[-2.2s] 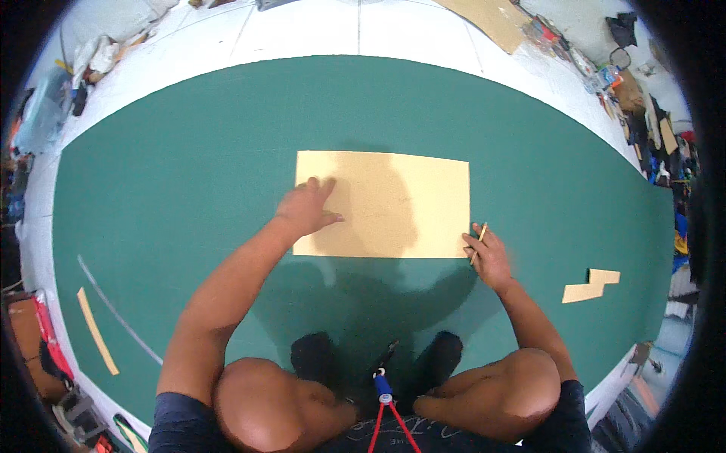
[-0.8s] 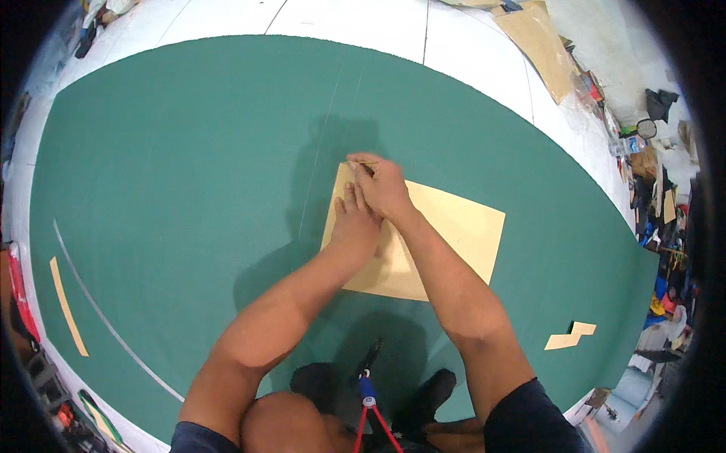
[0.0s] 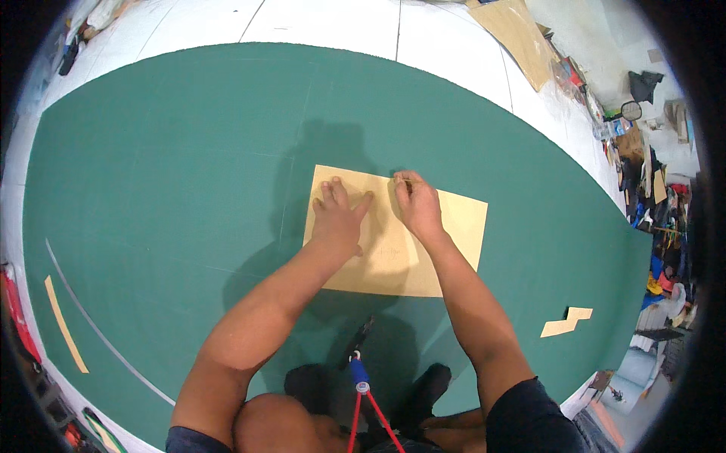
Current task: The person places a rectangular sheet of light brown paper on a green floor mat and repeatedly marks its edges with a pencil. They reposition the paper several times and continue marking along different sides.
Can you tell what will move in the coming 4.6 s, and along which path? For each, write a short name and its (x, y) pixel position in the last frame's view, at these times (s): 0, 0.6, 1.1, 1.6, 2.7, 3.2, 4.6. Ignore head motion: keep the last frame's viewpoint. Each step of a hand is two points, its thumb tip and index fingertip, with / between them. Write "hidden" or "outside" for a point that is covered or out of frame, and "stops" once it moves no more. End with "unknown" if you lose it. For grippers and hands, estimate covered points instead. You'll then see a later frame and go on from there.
yellow pencil: (408, 181) (463, 198) (475, 199) (490, 207) (475, 268) (465, 304) hidden
left hand: (356, 253)/(365, 195) (351, 255)/(361, 193) (345, 256)/(363, 193) (341, 254)/(362, 191) (338, 250)/(361, 187) (336, 248)/(360, 186) (335, 243)/(353, 194)
right hand: (398, 181)/(396, 177) (454, 192)/(453, 192) (468, 195)/(466, 195) (486, 200)/(482, 204) (475, 260)/(472, 258) (462, 296)/(462, 295) (481, 269)/(482, 262)

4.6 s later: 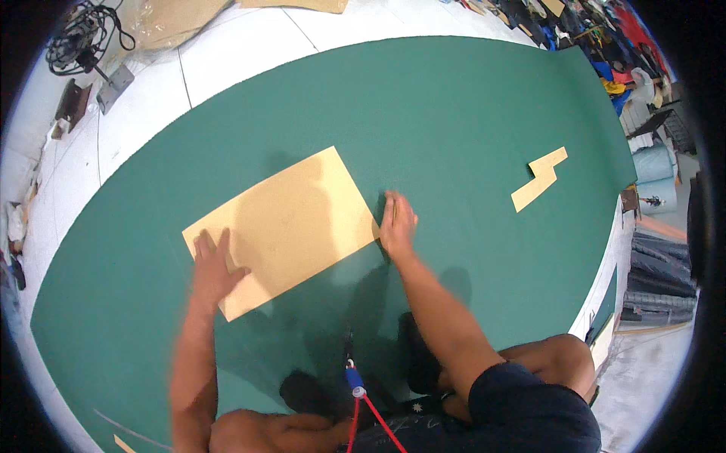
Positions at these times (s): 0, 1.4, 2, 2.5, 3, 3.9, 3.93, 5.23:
rectangular light brown paper sheet: (284, 229) (245, 148) (246, 149) (249, 150) (251, 146) (247, 152) stops
yellow pencil: hidden (363, 131) (369, 131) (376, 129) (379, 127) (371, 130) (372, 132) (229, 116)
left hand: (245, 272)/(228, 228) (239, 202)/(235, 185) (238, 200)/(231, 184) (223, 208)/(217, 198) (226, 206)/(218, 198) (219, 215)/(214, 206) (219, 216)/(214, 206) (232, 211)/(219, 203)
right hand: (387, 201)/(387, 194) (337, 142)/(356, 125) (341, 144)/(360, 124) (352, 140)/(368, 121) (356, 138)/(372, 120) (349, 141)/(366, 125) (348, 142)/(366, 126) (226, 116)/(227, 119)

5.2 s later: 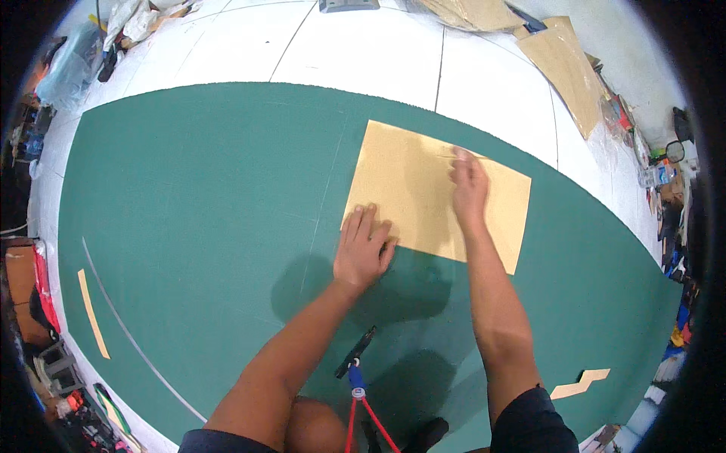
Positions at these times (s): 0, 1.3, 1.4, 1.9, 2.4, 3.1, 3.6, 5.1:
yellow pencil: (461, 156) (436, 132) (424, 129) (485, 153) (532, 178) (538, 182) (545, 191) (509, 254)
left hand: (392, 241)/(387, 223) (392, 244)/(388, 226) (392, 244)/(387, 226) (389, 244)/(384, 224) (386, 243)/(381, 224) (381, 242)/(377, 223) (380, 241)/(375, 221) (491, 229)/(502, 174)
right hand: (462, 156)/(454, 153) (428, 131)/(428, 131) (423, 131)/(424, 131) (482, 151)/(483, 153) (527, 172)/(526, 175) (535, 179)/(534, 181) (538, 185)/(536, 183) (508, 256)/(510, 242)

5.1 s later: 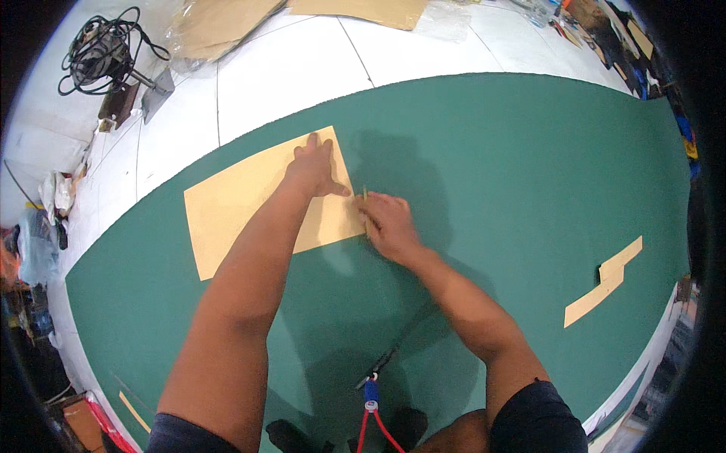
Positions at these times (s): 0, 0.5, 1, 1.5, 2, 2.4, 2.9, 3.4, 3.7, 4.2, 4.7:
rectangular light brown paper sheet: (272, 198) (272, 198) (272, 198) (272, 198) (272, 198) (272, 198) (276, 221) (384, 309) (452, 343) (477, 382) (477, 382)
yellow pencil: (365, 211) (344, 118) (334, 126) (367, 227) (346, 161) (379, 235) (418, 328) (441, 330) hidden hidden hidden
left hand: (341, 197)/(324, 139) (344, 198)/(327, 139) (345, 198)/(329, 138) (344, 195)/(327, 136) (343, 196)/(326, 136) (343, 196)/(326, 136) (349, 216)/(334, 181) (298, 299)/(305, 286) (168, 365)/(164, 353) unknown
right hand: (363, 214)/(360, 198) (337, 120)/(338, 118) (339, 133)/(335, 128) (369, 233)/(367, 226) (346, 165)/(351, 163) (350, 176)/(342, 164) (407, 338)/(407, 325) (417, 347)/(423, 329) (469, 398)/(475, 390) outside outside

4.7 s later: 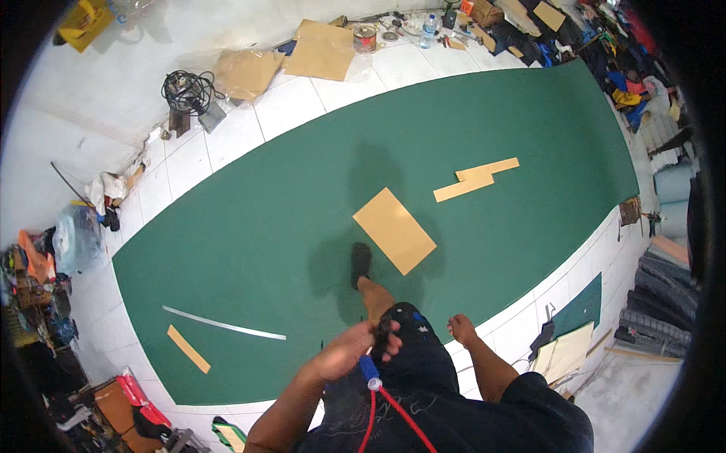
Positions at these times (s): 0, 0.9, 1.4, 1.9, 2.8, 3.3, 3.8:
left hand: (364, 328)/(388, 320) outside outside outside unknown
right hand: (449, 318)/(450, 322) (482, 303)/(485, 305) (526, 346)/(525, 348) (523, 376)/(520, 375) (512, 386)/(510, 385) (532, 357)/(531, 356) (527, 335)/(526, 336)

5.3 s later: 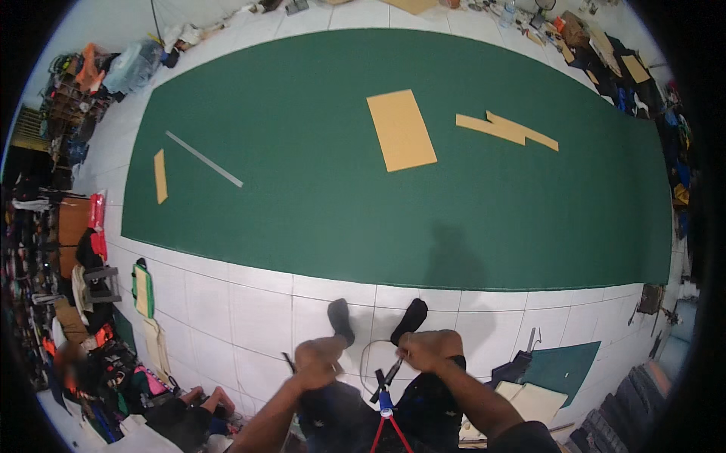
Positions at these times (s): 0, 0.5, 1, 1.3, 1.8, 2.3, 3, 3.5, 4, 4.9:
rectangular light brown paper sheet: (402, 129) (402, 129) (392, 156) (398, 184) (422, 228) (413, 225) (415, 197) (402, 249) (397, 253) (396, 255)
yellow pencil: hidden (411, 183) (398, 190) (415, 218) (439, 229) (462, 240) (459, 239) (436, 273) (454, 268) (456, 268)
left hand: (336, 373)/(334, 373) (338, 292)/(332, 273) (317, 295)/(307, 278) (335, 274)/(331, 254) (334, 257)/(333, 242) (328, 271)/(329, 252) (330, 263)/(332, 250) (342, 260)/(343, 241) (354, 267)/(355, 240) (350, 271)/(354, 243)
right hand: (398, 352)/(399, 350) (401, 195)/(400, 188) (391, 202)/(392, 191) (412, 229)/(412, 220) (438, 269)/(442, 267) (444, 246)/(459, 235) (448, 248)/(445, 242) (434, 282)/(429, 276) (440, 275)/(444, 265) (442, 275)/(449, 265)

